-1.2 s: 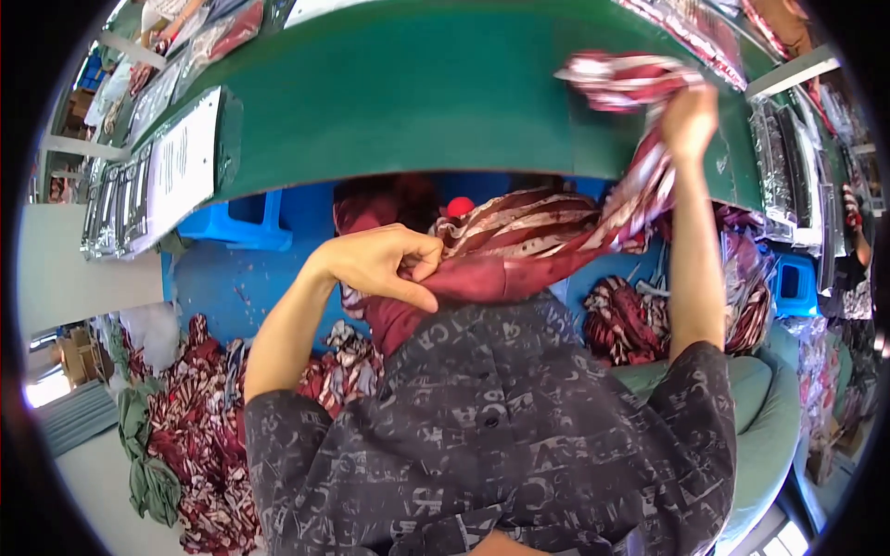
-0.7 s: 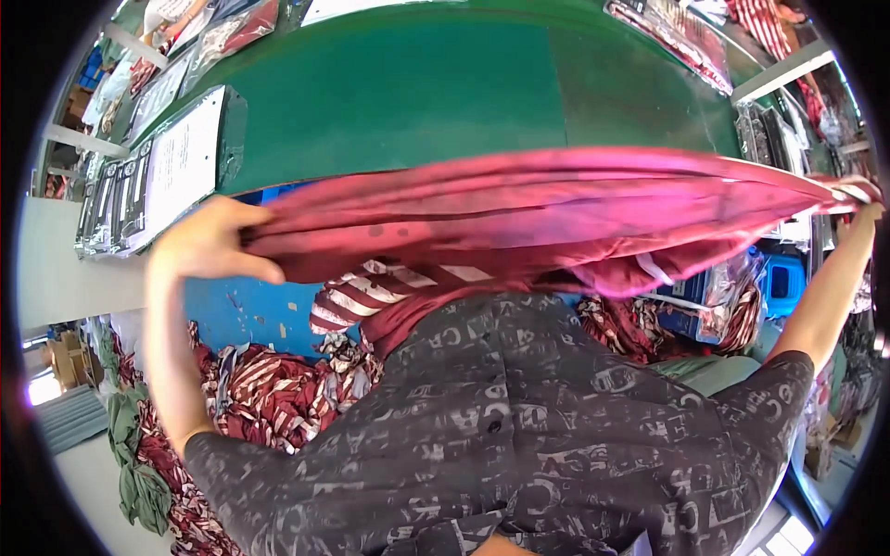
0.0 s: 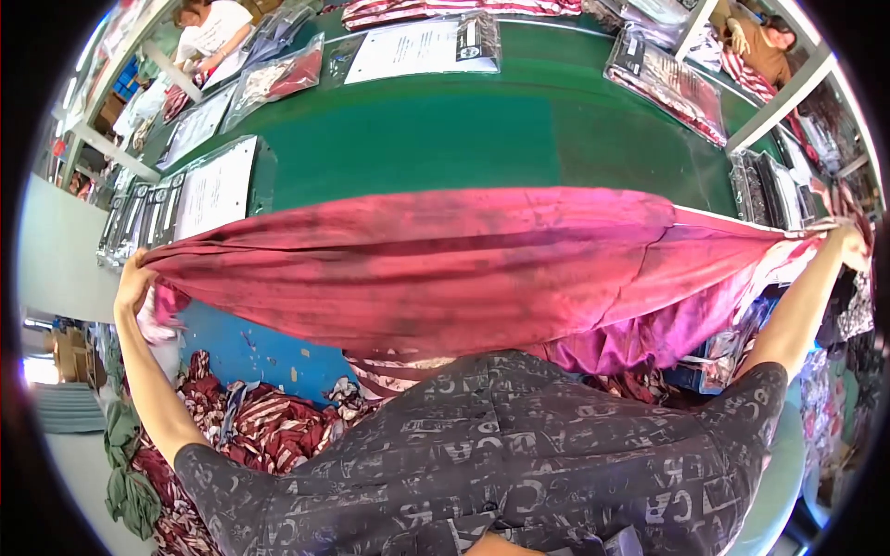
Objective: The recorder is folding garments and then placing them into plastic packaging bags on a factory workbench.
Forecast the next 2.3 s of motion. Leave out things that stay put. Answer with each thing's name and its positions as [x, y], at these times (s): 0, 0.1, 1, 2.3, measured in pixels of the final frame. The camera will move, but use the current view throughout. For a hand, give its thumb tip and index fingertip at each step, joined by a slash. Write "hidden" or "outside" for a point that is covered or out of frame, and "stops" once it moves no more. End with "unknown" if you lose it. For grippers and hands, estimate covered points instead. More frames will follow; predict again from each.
maroon satin garment with striped parts: [487, 271] [490, 255] [464, 198] [432, 186]
left hand: [159, 274]/[160, 263] [134, 260]/[137, 247] [156, 206]/[158, 196] [158, 189]/[150, 198]
right hand: [685, 38]/[689, 39] [682, 38]/[686, 39] [706, 119]/[706, 119] [619, 25]/[629, 21]

